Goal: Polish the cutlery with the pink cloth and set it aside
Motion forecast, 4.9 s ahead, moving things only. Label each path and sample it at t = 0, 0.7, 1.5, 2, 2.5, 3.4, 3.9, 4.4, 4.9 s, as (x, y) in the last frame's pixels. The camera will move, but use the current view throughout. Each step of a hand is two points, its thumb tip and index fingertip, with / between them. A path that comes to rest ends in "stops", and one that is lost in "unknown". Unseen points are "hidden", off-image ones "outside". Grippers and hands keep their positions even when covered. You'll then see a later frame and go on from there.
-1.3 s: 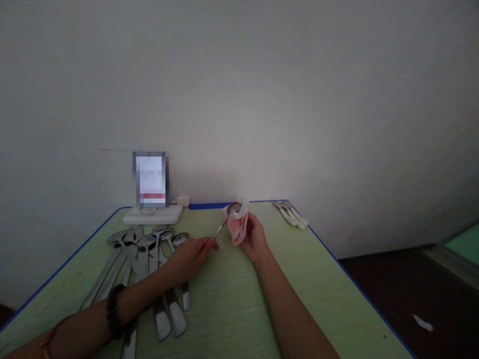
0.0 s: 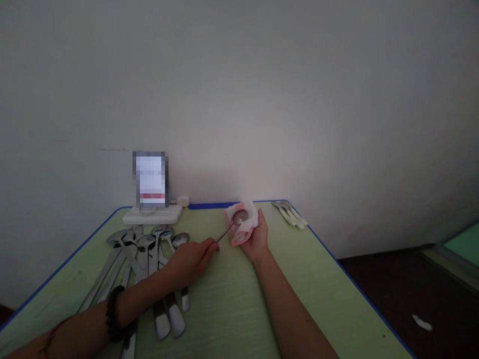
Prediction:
pink and white cloth: (242, 222) (240, 224) (240, 224) (240, 224) (239, 227) (236, 232) (239, 228) (234, 228) (235, 229)
left hand: (215, 245)/(213, 250) (214, 245)/(214, 250) (215, 245)/(214, 250) (214, 245)/(214, 250) (215, 242)/(208, 259) (214, 236)/(205, 259) (212, 239)/(213, 240) (213, 240)/(218, 233) (214, 242)/(221, 231)
right hand: (259, 207)/(245, 205) (250, 207)/(242, 208) stops

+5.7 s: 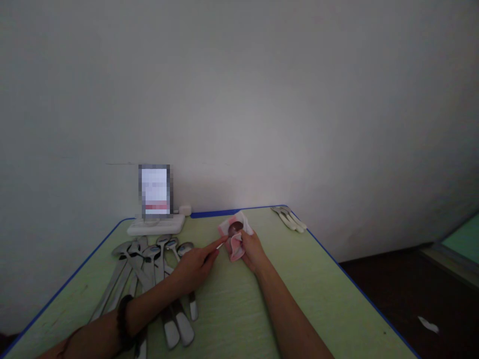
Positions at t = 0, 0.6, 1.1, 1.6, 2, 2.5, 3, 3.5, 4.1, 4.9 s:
pink and white cloth: (236, 235) (236, 235) (236, 235) (245, 230) (240, 232) (242, 231) (242, 232) (243, 232) (243, 232) (247, 233)
left hand: (217, 250)/(223, 239) (217, 250)/(223, 238) (216, 251)/(224, 239) (218, 251)/(224, 247) (217, 250)/(221, 257) (218, 253)/(221, 259) (218, 254)/(220, 259) (215, 244)/(222, 241) (210, 240)/(219, 234) (213, 244)/(221, 239)
right hand: (237, 231)/(236, 226) (237, 231)/(236, 226) (236, 226)/(234, 225) (251, 217)/(246, 222) (239, 221)/(238, 223) (238, 227)/(242, 221) unknown

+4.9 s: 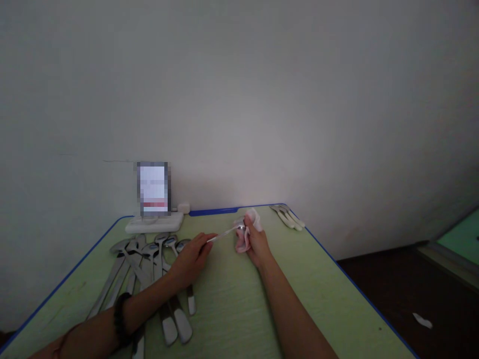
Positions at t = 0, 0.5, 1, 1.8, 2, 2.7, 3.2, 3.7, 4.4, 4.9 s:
pink and white cloth: (246, 230) (243, 231) (241, 231) (236, 225) (236, 226) (235, 227) (236, 228) (242, 228) (231, 234) (235, 232)
left hand: (212, 242)/(220, 237) (217, 251)/(223, 248) (218, 251)/(220, 252) (212, 243)/(221, 228) (212, 241)/(220, 225) (212, 245)/(221, 228) (215, 245)/(224, 233) (219, 251)/(223, 259) (219, 249)/(216, 264) (220, 251)/(218, 264)
right hand: (246, 216)/(243, 222) (242, 219)/(242, 219) (235, 226)/(238, 222) (240, 220)/(237, 220) (239, 222)/(237, 221) (234, 231)/(236, 222) (239, 223)/(237, 219) (243, 219)/(243, 216) (230, 227)/(231, 226) (236, 222)/(237, 223)

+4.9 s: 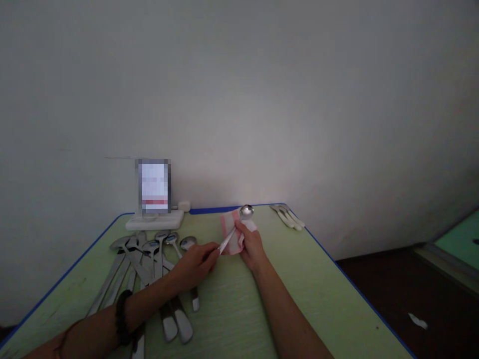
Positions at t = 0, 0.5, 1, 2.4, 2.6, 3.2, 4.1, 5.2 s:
pink and white cloth: (236, 231) (237, 231) (236, 232) (231, 234) (231, 234) (243, 227) (232, 232) (245, 226)
left hand: (220, 250)/(219, 262) (223, 256)/(220, 266) (223, 259)/(218, 268) (223, 261)/(217, 270) (223, 261)/(217, 270) (223, 258)/(217, 269) (221, 250)/(218, 261) (223, 256)/(228, 263)
right hand: (237, 221)/(238, 222) (238, 221)/(239, 222) (236, 221)/(236, 221) (233, 222)/(233, 224) (233, 222)/(233, 224) (245, 215)/(245, 217) (232, 223)/(233, 225) (247, 217)/(247, 216)

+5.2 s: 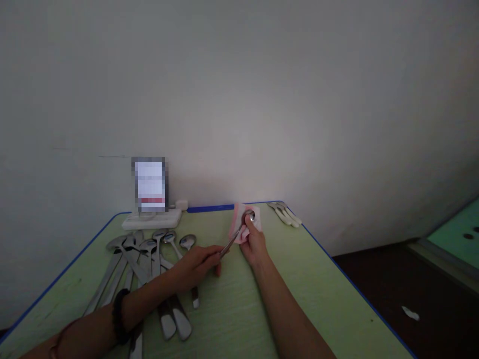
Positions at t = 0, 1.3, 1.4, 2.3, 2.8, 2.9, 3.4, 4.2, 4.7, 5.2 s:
round-bowled steel spoon: (238, 233) (230, 230) (233, 232) (231, 231) (223, 223) (223, 223) (225, 221) (229, 229) (226, 223) (227, 232)
pink and white cloth: (243, 223) (239, 224) (239, 224) (243, 223) (223, 232) (223, 232) (238, 223) (231, 228) (222, 235) (237, 227)
left hand: (221, 254)/(226, 261) (217, 250)/(213, 260) (217, 248)/(212, 258) (215, 246)/(212, 256) (212, 243)/(213, 254) (213, 242)/(213, 255) (213, 239)/(209, 257) (218, 249)/(214, 262) (213, 247)/(212, 262) (217, 246)/(211, 264)
right hand: (245, 215)/(245, 214) (238, 221)/(239, 218) (240, 223)/(242, 221) (246, 214)/(245, 215) (224, 225)/(226, 231) (222, 226)/(225, 232) (250, 218)/(243, 214) (239, 216)/(234, 216) (227, 221)/(224, 223) (243, 216)/(239, 216)

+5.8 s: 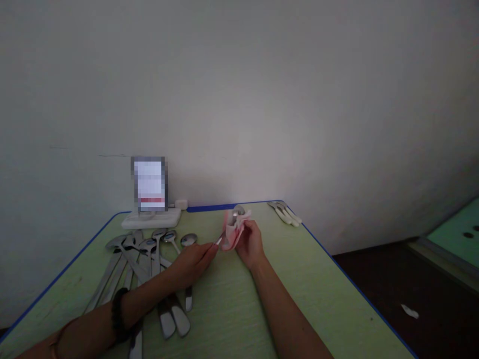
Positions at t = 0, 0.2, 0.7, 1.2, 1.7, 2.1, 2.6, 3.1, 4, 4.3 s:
right hand: (243, 220)/(241, 218) (244, 213)/(235, 215) (236, 216)/(234, 221) (233, 222)/(233, 224) (231, 222)/(232, 224) (229, 224)/(230, 225) stops

